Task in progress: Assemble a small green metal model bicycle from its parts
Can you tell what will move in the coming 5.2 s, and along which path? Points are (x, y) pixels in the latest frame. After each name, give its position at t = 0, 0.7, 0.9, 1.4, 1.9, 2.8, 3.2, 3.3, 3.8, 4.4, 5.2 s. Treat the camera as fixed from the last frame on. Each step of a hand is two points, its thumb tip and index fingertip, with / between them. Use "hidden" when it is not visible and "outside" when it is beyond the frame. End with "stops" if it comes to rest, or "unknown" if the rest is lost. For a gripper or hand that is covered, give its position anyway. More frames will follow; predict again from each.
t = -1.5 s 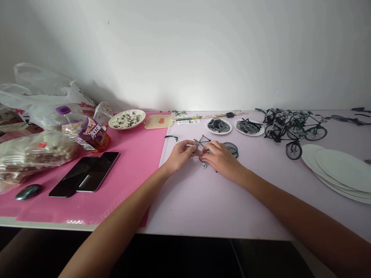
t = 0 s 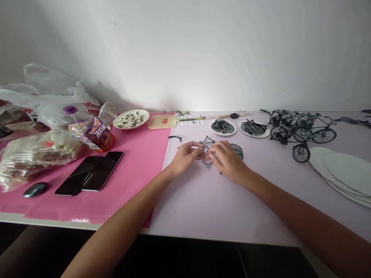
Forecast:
left hand: (205, 148)/(204, 149) (206, 148)/(204, 149) (206, 149)/(205, 150) (206, 149)/(205, 150) (206, 149)/(204, 150) (209, 151)/(206, 151) stops

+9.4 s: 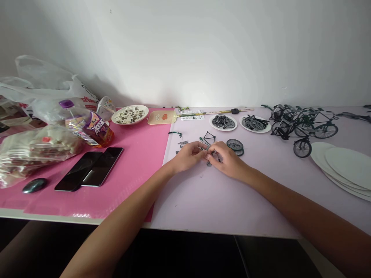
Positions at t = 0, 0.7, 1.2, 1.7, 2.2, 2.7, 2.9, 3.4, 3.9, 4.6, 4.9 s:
right hand: (209, 156)/(211, 159) (209, 156)/(211, 159) (212, 151)/(213, 154) (207, 162)/(209, 164) stops

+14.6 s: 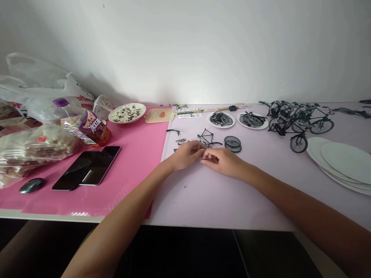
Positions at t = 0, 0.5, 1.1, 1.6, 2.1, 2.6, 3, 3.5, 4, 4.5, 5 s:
right hand: (203, 162)/(206, 162) (206, 157)/(207, 157) (208, 152)/(206, 152) (208, 152)/(207, 155) (208, 153)/(207, 155) (208, 154)/(206, 154) (207, 154)/(205, 154) (206, 156)/(205, 154) (206, 156)/(204, 154) stops

